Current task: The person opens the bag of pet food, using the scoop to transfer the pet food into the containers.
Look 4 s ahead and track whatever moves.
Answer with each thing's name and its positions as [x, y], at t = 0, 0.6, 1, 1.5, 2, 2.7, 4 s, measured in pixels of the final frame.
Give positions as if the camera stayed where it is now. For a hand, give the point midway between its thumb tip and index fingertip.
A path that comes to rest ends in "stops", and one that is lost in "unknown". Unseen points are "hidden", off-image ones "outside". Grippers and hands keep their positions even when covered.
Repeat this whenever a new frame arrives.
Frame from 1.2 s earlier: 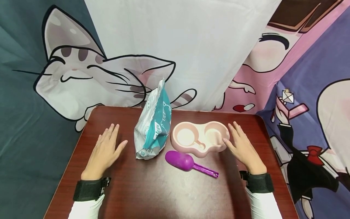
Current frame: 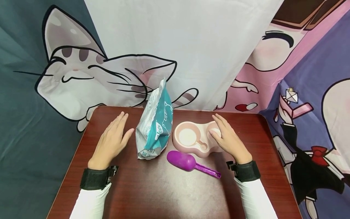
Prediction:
left hand: [125, 122] [133, 114] [137, 109] [143, 104] [147, 100] [153, 90] [161, 85]
right hand: [207, 124] [200, 114] [193, 110] [183, 103] [176, 99] [169, 92] [161, 86]

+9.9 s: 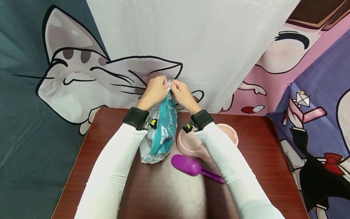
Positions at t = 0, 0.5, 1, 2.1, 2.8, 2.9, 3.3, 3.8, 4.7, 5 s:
left hand: [162, 86] [161, 86] [161, 86] [160, 86] [162, 87] [160, 89] [161, 91] [159, 91] stops

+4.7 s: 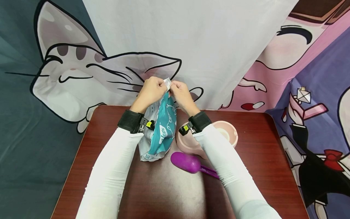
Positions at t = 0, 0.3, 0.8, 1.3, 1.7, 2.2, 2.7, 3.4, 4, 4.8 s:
left hand: [157, 89] [156, 89] [158, 89] [158, 90] [156, 91] [156, 91] [156, 92] [155, 95] [159, 97] [161, 99]
right hand: [167, 89] [167, 89] [164, 90] [164, 91] [164, 92] [165, 92] [163, 93] [165, 93] [162, 91] [161, 92]

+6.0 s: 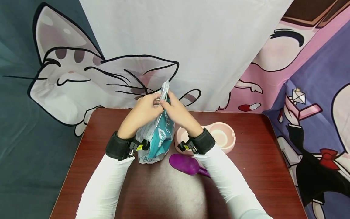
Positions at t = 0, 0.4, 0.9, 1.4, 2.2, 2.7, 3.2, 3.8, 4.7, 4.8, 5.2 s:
left hand: [160, 101] [159, 100] [158, 100] [158, 108] [156, 108] [154, 108] [155, 104] [155, 109] [145, 108] [145, 109] [153, 110]
right hand: [158, 94] [159, 94] [160, 95] [159, 97] [157, 98] [160, 101] [162, 100] [160, 100] [172, 104] [172, 104] [163, 104]

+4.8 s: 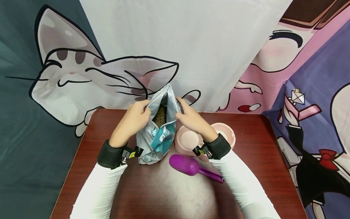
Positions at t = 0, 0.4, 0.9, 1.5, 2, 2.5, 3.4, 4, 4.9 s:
left hand: [145, 110] [153, 111] [149, 105] [145, 105] [146, 105] [149, 105] [141, 103] [138, 102] [143, 108]
right hand: [172, 104] [163, 104] [164, 108] [170, 112] [171, 112] [165, 111] [173, 114] [178, 115] [173, 111]

